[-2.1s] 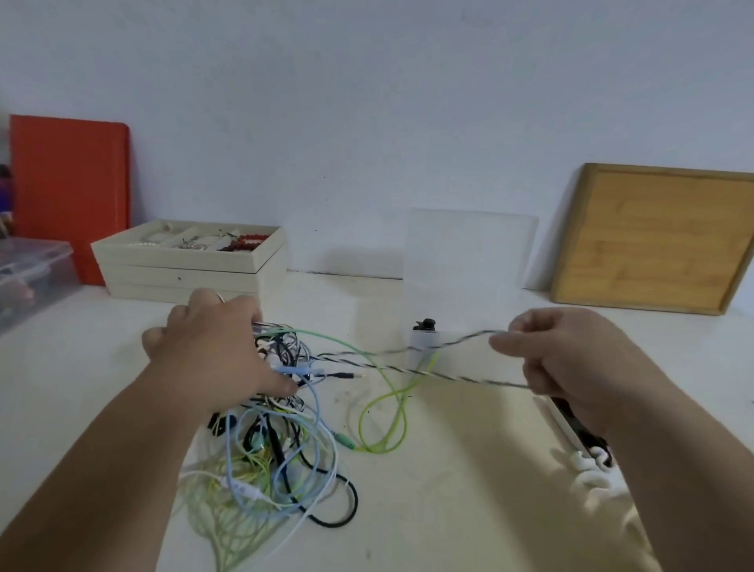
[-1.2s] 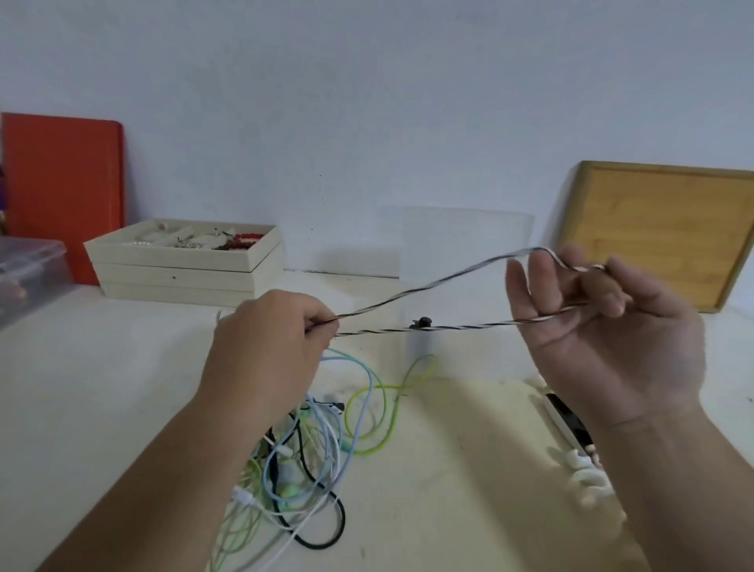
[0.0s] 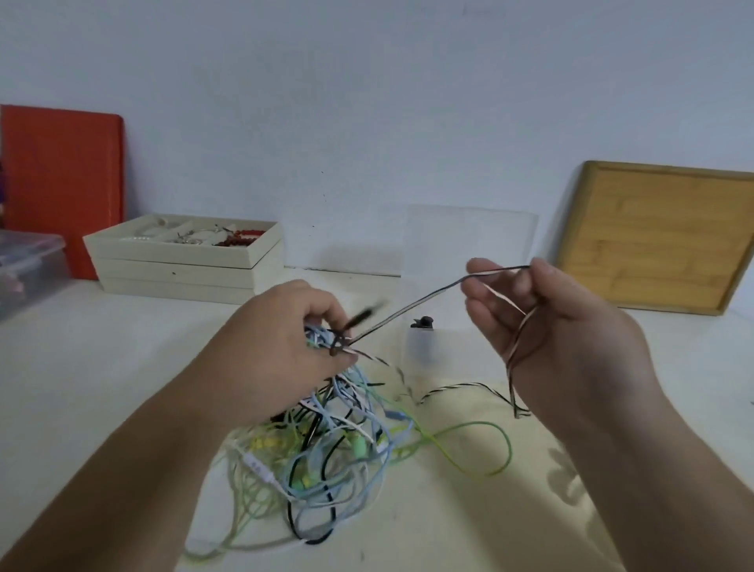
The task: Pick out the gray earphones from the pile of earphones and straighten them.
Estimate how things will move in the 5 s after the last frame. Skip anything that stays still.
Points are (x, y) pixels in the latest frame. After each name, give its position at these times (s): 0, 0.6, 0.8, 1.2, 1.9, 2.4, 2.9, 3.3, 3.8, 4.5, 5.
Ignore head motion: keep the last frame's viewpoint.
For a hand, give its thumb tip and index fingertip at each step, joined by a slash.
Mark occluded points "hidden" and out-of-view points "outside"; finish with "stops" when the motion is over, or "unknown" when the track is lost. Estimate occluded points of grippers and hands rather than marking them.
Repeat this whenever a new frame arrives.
gray striped earphones: (483, 274) (522, 265) (508, 268) (478, 265) (479, 380) (449, 487) (455, 452) (486, 402) (436, 446) (531, 262) (495, 388)
tangled bundle of colored earphones: (328, 436) (333, 404) (336, 409) (350, 427) (341, 423) (355, 435) (357, 429) (332, 419) (333, 431) (341, 436) (335, 433)
left hand: (358, 358)/(347, 345) (292, 351)/(286, 329) (260, 377)/(291, 337) (375, 344)/(381, 333) (344, 329)/(330, 325) (364, 352)/(346, 349) (392, 337)/(373, 340) (289, 280)/(285, 328) (330, 298)/(359, 292) (355, 388)/(357, 370) (369, 351)/(348, 358)
right hand: (526, 264)/(526, 292) (591, 257)/(595, 281) (560, 254)/(568, 283) (523, 256)/(542, 301) (542, 306)/(538, 320) (375, 369)/(390, 395) (424, 324)/(416, 345) (554, 308)/(577, 339) (439, 431)/(395, 426) (670, 234)/(687, 264) (553, 345)/(571, 353)

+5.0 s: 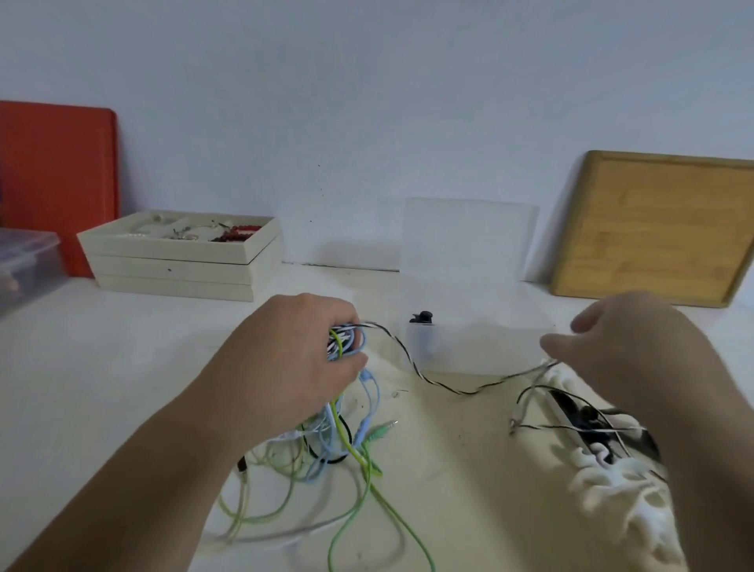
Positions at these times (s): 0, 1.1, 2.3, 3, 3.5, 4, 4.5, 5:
gray striped earphones: (495, 383) (477, 279) (512, 399) (517, 406) (500, 401) (509, 410) (517, 415) (513, 430)
tangled bundle of colored earphones: (330, 430) (299, 359) (338, 421) (367, 390) (370, 420) (374, 428) (381, 427) (378, 442)
left hand: (366, 347)/(343, 354) (224, 235)/(248, 279) (380, 348)/(378, 339) (315, 258)/(317, 284) (411, 333)/(416, 320) (406, 339)/(415, 329) (393, 334)/(413, 343) (421, 352)/(424, 347)
right hand: (554, 339)/(573, 347) (526, 262)/(563, 316) (514, 359)/(519, 361) (474, 303)/(488, 344) (459, 315)/(459, 348) (454, 297)/(451, 342) (479, 293)/(483, 349) (457, 297)/(470, 356)

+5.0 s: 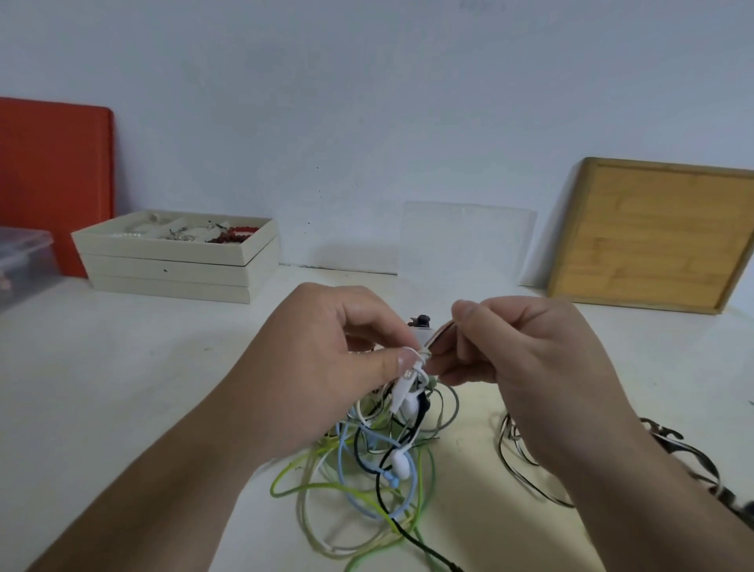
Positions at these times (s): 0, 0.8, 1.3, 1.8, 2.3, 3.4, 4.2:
gray striped earphones: (512, 436) (563, 388) (527, 467) (480, 391) (470, 405) (469, 401) (468, 397)
tangled bundle of colored earphones: (377, 448) (354, 430) (363, 437) (371, 426) (369, 420) (381, 424) (379, 431)
left hand: (420, 357)/(424, 352) (377, 342)/(328, 348) (406, 354)/(387, 357) (382, 351)/(393, 286) (375, 303)/(362, 276) (392, 357)/(399, 344) (431, 350)/(415, 318)
right hand: (457, 303)/(470, 362) (605, 259)/(613, 282) (408, 389)/(395, 337) (439, 310)/(441, 336) (437, 324)/(467, 330) (412, 367)/(481, 343) (412, 351)/(480, 352)

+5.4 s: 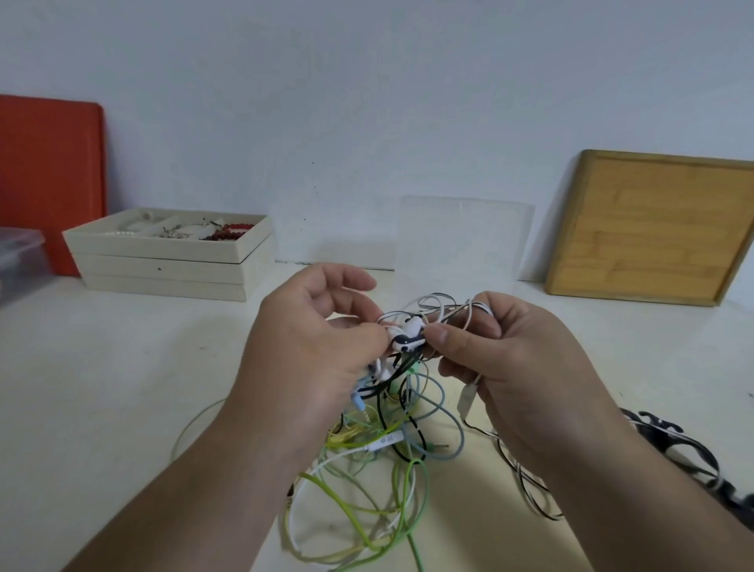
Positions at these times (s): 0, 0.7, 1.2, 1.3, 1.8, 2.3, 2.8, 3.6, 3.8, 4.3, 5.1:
gray striped earphones: (467, 399) (484, 383) (478, 394) (473, 396) (471, 403) (463, 405) (466, 407) (479, 388) (478, 388) (492, 385) (480, 399)
tangled bundle of colored earphones: (377, 425) (386, 424) (387, 426) (385, 425) (386, 432) (382, 440) (381, 439) (383, 431) (382, 433) (384, 429) (392, 441)
left hand: (395, 334)/(382, 284) (411, 329)/(428, 300) (401, 320)/(409, 327) (391, 317)/(408, 314) (419, 370)/(426, 315) (412, 346)/(434, 297) (392, 332)/(432, 327) (441, 359)/(432, 327) (430, 376)/(435, 344) (419, 331)/(437, 324) (426, 335)/(435, 308)
right hand: (418, 335)/(492, 345) (448, 312)/(498, 337) (462, 303)/(455, 320) (461, 304)/(456, 326) (450, 307)/(455, 328) (418, 353)/(448, 349) (441, 362)/(447, 360) (452, 339)/(496, 342) (438, 362)/(470, 335) (476, 301)/(473, 313) (439, 333)/(500, 339)

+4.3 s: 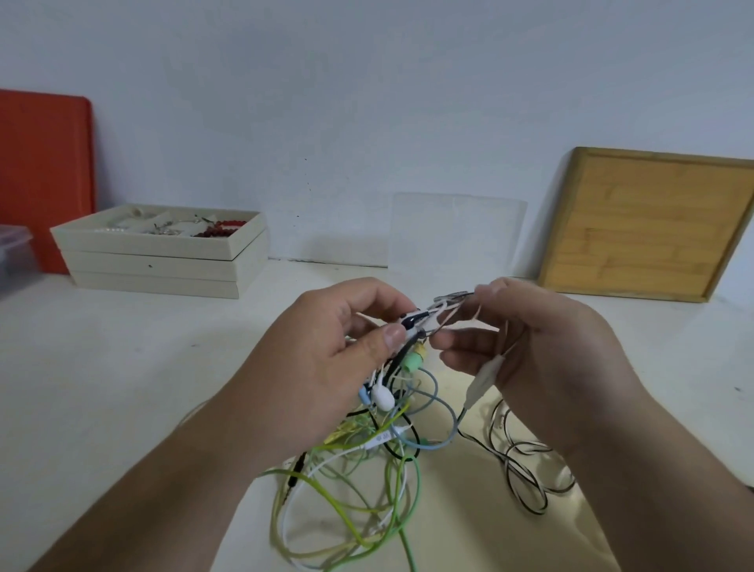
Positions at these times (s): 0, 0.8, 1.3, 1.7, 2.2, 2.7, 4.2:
gray striped earphones: (483, 380) (470, 394) (474, 382) (467, 386) (467, 380) (481, 416) (461, 433)
tangled bundle of colored earphones: (375, 425) (383, 436) (383, 426) (370, 425) (366, 419) (367, 440) (360, 438)
left hand: (410, 327)/(428, 320) (417, 331)/(427, 303) (395, 309)/(403, 309) (383, 315)/(384, 314) (353, 311)/(370, 305) (423, 324)/(433, 334) (361, 267)/(408, 259)
right hand: (467, 297)/(464, 309) (429, 329)/(490, 335) (417, 339)/(490, 335) (436, 331)/(497, 332) (427, 341)/(462, 331) (443, 313)/(455, 333) (397, 367)/(393, 376)

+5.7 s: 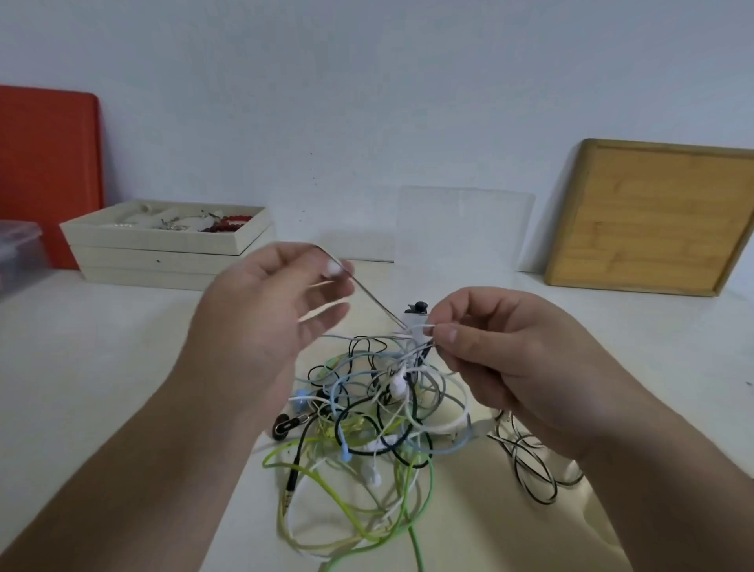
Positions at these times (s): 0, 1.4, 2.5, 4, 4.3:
gray striped earphones: (512, 436) (535, 361) (486, 391) (489, 445) (448, 403)
tangled bundle of colored earphones: (365, 425) (380, 420) (375, 445) (338, 403) (345, 417)
left hand: (324, 263)/(332, 266) (343, 344)/(389, 332) (400, 372)/(391, 354) (240, 241)/(286, 274) (332, 261)/(326, 324)
right hand: (435, 339)/(430, 344) (547, 261)/(532, 230) (494, 253)/(461, 304) (405, 368)/(418, 388) (453, 299)/(438, 323)

